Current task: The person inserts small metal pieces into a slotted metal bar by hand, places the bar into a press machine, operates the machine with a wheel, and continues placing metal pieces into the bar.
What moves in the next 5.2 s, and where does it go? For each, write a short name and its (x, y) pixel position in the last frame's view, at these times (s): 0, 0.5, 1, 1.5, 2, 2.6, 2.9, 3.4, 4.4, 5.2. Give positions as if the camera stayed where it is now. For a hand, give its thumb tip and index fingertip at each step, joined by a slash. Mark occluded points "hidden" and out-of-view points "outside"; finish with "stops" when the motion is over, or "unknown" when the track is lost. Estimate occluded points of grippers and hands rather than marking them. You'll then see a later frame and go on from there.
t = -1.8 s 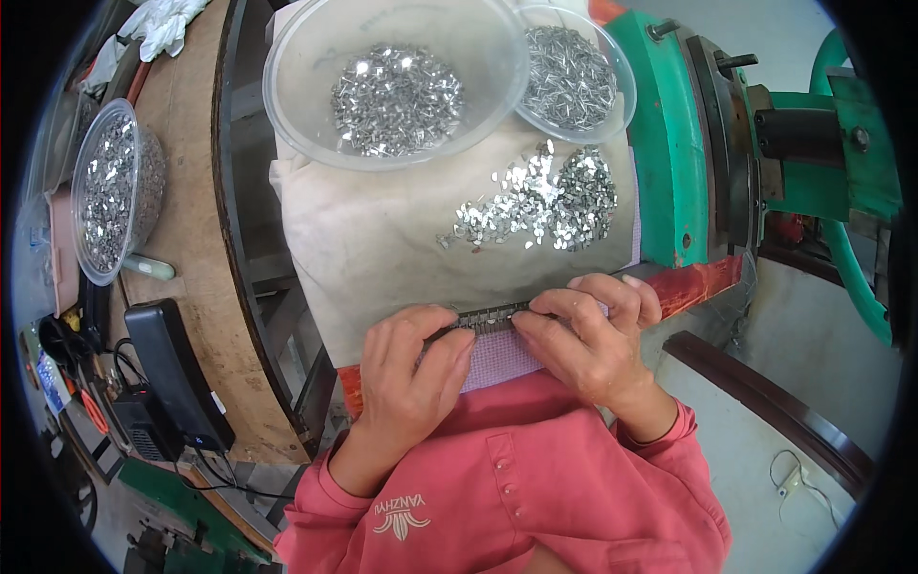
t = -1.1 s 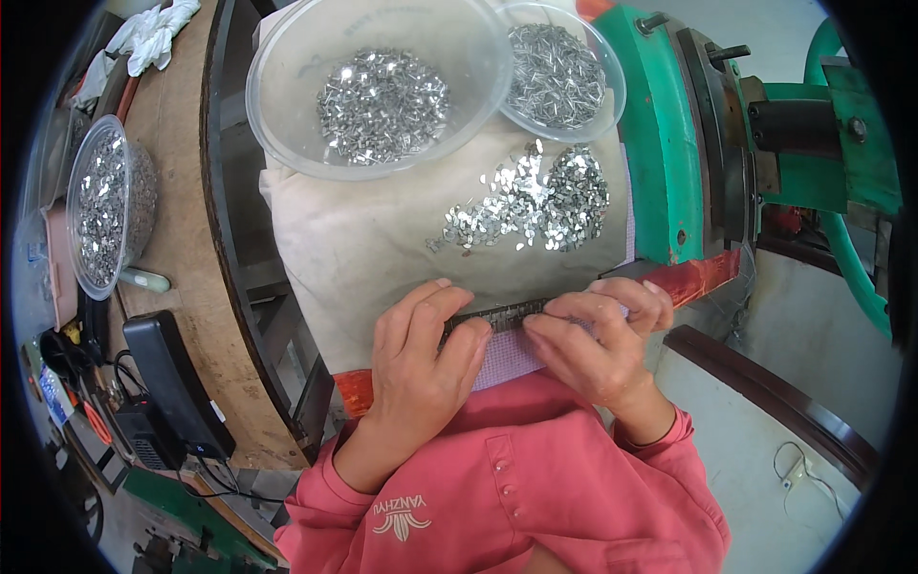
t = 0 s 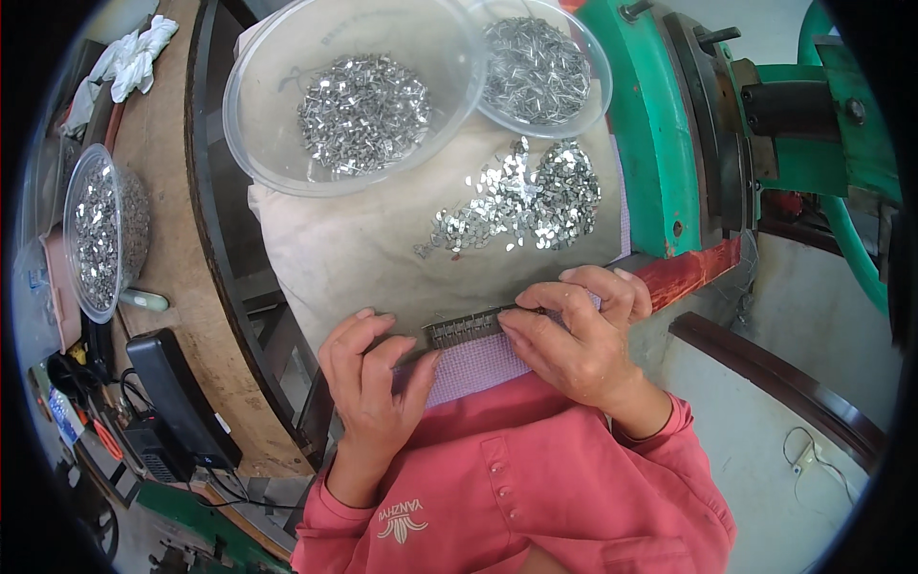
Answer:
slotted metal bar: (462, 330) (466, 327) (463, 330) (474, 326) (472, 328) (462, 347) (458, 351) (465, 346) (465, 335) (469, 331)
left hand: (426, 355)/(405, 343) (431, 357)/(415, 340) (431, 355)/(415, 337) (433, 355)/(418, 333) (429, 358)/(417, 338) (423, 376)/(407, 359) (424, 379)/(410, 365) (426, 376)/(417, 363) (436, 358)/(425, 331) (432, 362)/(416, 342)
right hand: (515, 330)/(513, 322) (531, 330)/(527, 319) (511, 335)/(508, 329) (566, 308)/(570, 295) (550, 323)/(549, 305) (543, 319)/(540, 301) (513, 322)/(501, 307) (508, 314)/(504, 308) (504, 327)/(507, 320) (563, 334)/(562, 319)

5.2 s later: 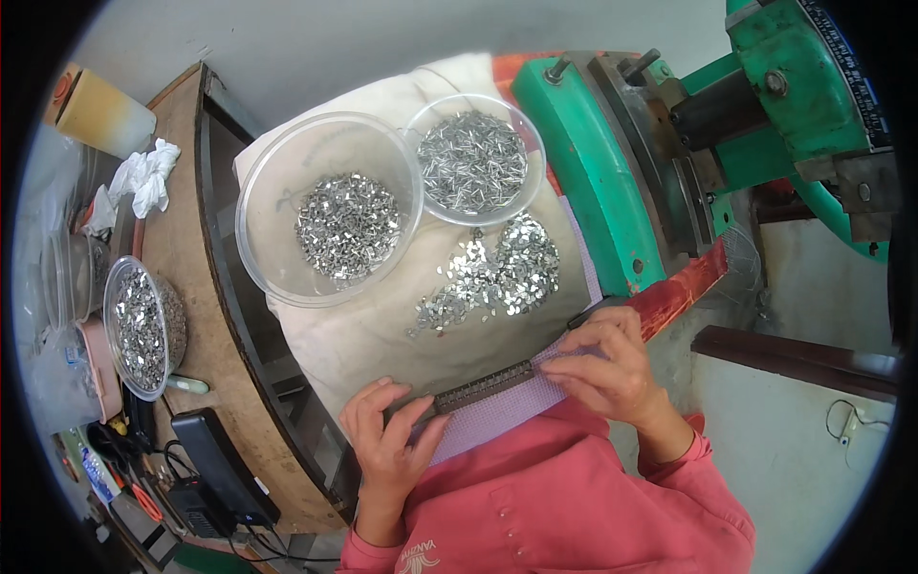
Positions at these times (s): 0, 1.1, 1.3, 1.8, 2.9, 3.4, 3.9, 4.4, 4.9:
right hand: (553, 382)/(546, 369) (551, 366)/(549, 354) (552, 368)/(550, 354) (540, 376)/(543, 368) (549, 389)/(549, 378) (542, 383)/(541, 375) (519, 391)/(511, 382) (514, 364)/(513, 355) (521, 326)/(508, 317)

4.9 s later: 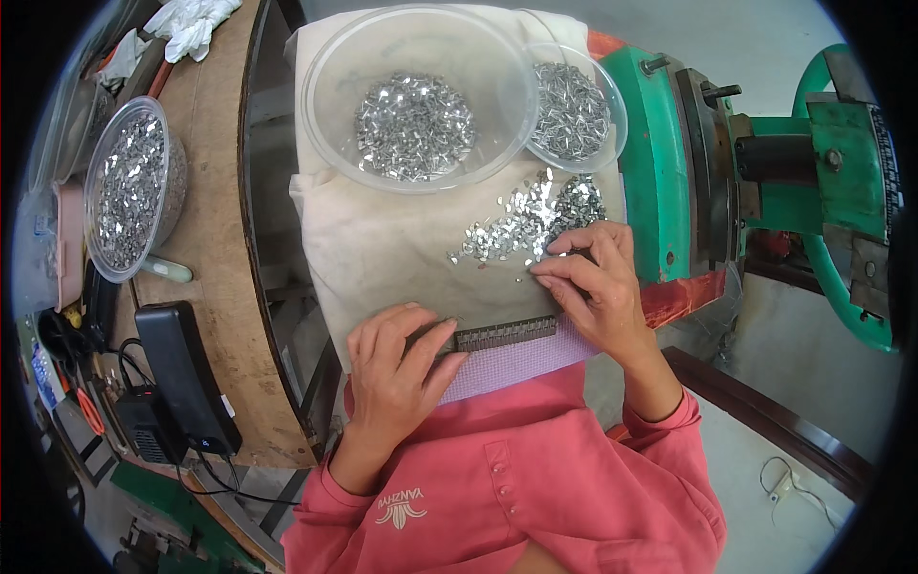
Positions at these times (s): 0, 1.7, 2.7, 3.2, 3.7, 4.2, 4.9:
left hand: (455, 358)/(449, 325) (456, 357)/(445, 338) (441, 361)/(441, 339) (447, 363)/(446, 347) (446, 362)/(446, 346) (442, 362)/(443, 345) (441, 364)/(437, 343)
right hand: (548, 282)/(542, 270) (535, 342)/(534, 334) (591, 413)/(583, 427) (529, 318)/(528, 307) (524, 327)/(525, 316) (530, 316)/(535, 311) (522, 335)/(527, 331)

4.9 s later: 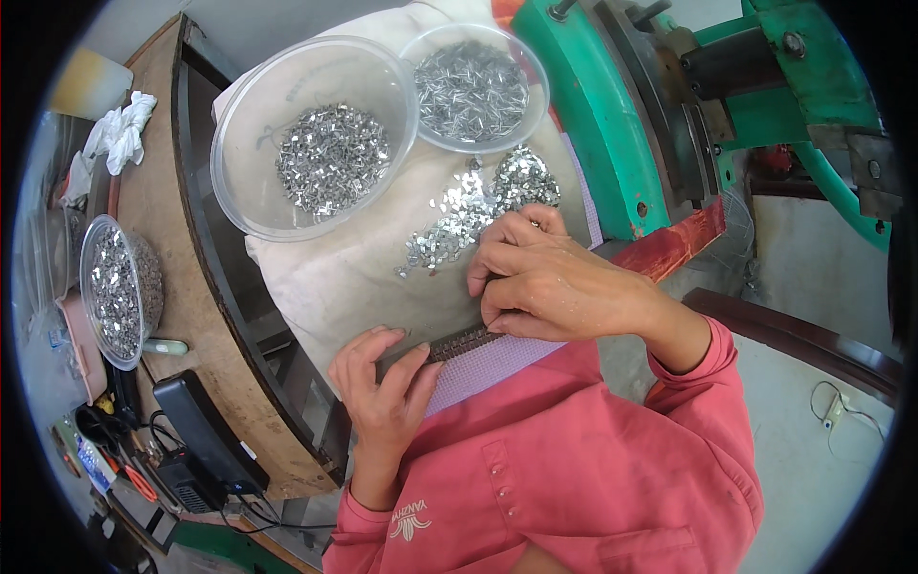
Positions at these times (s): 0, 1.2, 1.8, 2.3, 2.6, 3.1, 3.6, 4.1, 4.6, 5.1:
slotted metal bar: (462, 343) (467, 353) (465, 348) (470, 337) (469, 339) (468, 335) (460, 325) (460, 311) (462, 324) (459, 324)
left hand: (434, 371)/(419, 353) (439, 384)/(430, 372) (433, 379)/(425, 365) (438, 365)/(431, 348) (438, 365)/(431, 347) (439, 361)/(429, 343) (428, 354)/(417, 336) (422, 344)/(407, 325) (441, 358)/(416, 336) (438, 354)/(420, 336)
right hand: (500, 328)/(503, 323) (502, 322)/(495, 321) (494, 314)/(498, 305) (500, 318)/(499, 310) (503, 316)/(512, 312) (501, 318)/(505, 311) (594, 538)/(539, 538) (636, 521)/(583, 530) (724, 388)/(689, 425) (613, 392)/(572, 433)

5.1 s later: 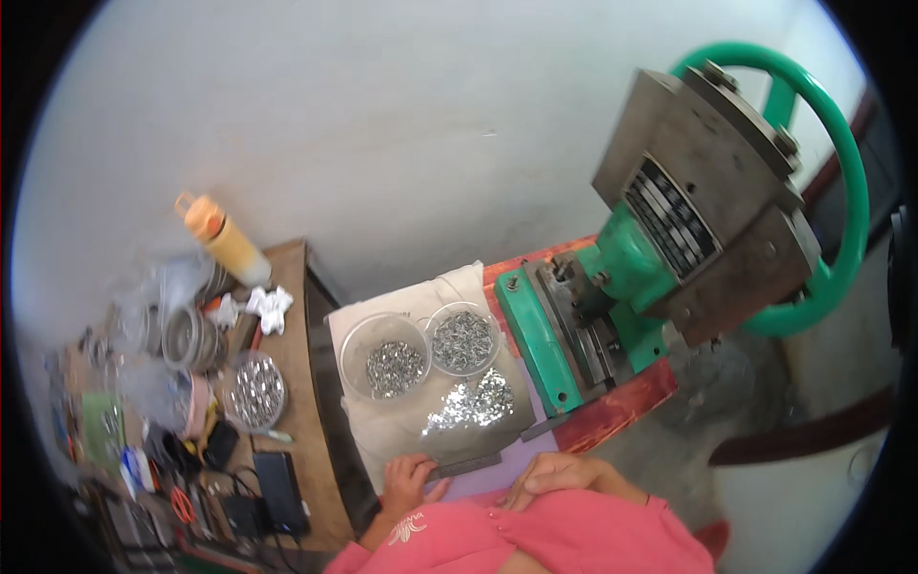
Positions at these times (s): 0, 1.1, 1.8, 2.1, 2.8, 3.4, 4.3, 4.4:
flat metal cover bar: (544, 428) (544, 428) (554, 424) (556, 424) (522, 448) (471, 465) stops
left hand: (447, 484)/(436, 469) (442, 479)/(432, 463) (436, 477)/(428, 464) (428, 476)/(424, 467) (427, 474)/(425, 469) (434, 471)/(428, 473) (442, 475)/(433, 470) (441, 476)/(433, 467)
right hand: (527, 487)/(507, 513) (540, 539)/(527, 560) (568, 428)/(574, 413) (567, 432)/(576, 415) (541, 454)/(540, 436) (496, 468)/(490, 452) (500, 467)/(501, 444) (499, 468)/(503, 445)

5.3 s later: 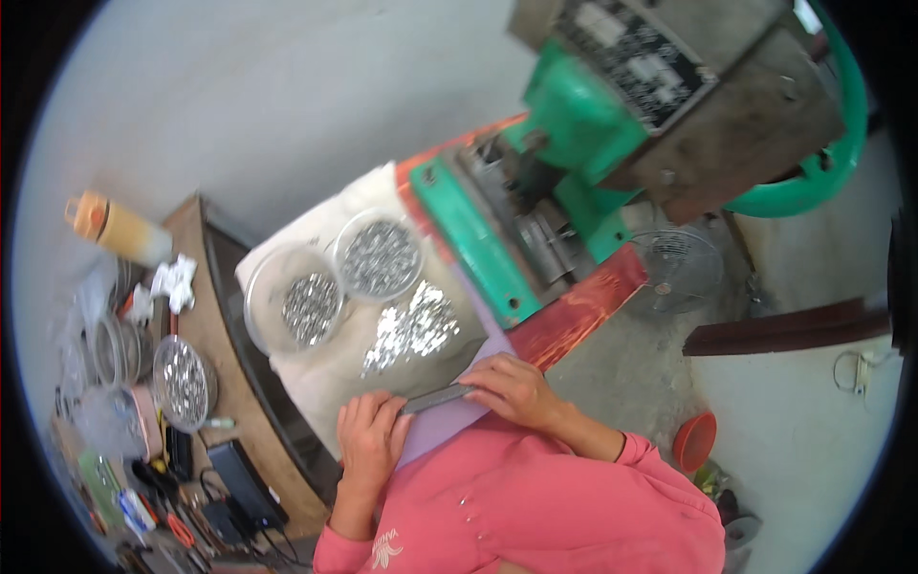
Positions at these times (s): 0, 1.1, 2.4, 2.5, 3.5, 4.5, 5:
slotted metal bar: (433, 400) (571, 299) (546, 248) (546, 248) (546, 248) (544, 245) (542, 219)
flat metal cover bar: (442, 395) (571, 300) (548, 247) (548, 247) (548, 247) (548, 245) (547, 218)
green press handwheel: (775, 100) (775, 100) (775, 100) (775, 100) (775, 100) (778, 80) (783, 82)
steel sliding die block: (525, 218) hidden (539, 252) (538, 253) (539, 250) (536, 249) (532, 218)
left hand: (407, 420)/(400, 402) (555, 271)/(548, 264) (538, 298)/(507, 220) (543, 298)/(508, 218) (552, 295)/(510, 215) (539, 288)/(509, 221) (535, 247)/(498, 183)
right hand: (472, 397)/(468, 378) (569, 318)/(585, 314) (567, 233)/(562, 236) (566, 233)/(561, 237) (570, 239)/(561, 244) (863, 131)/(839, 128) unknown

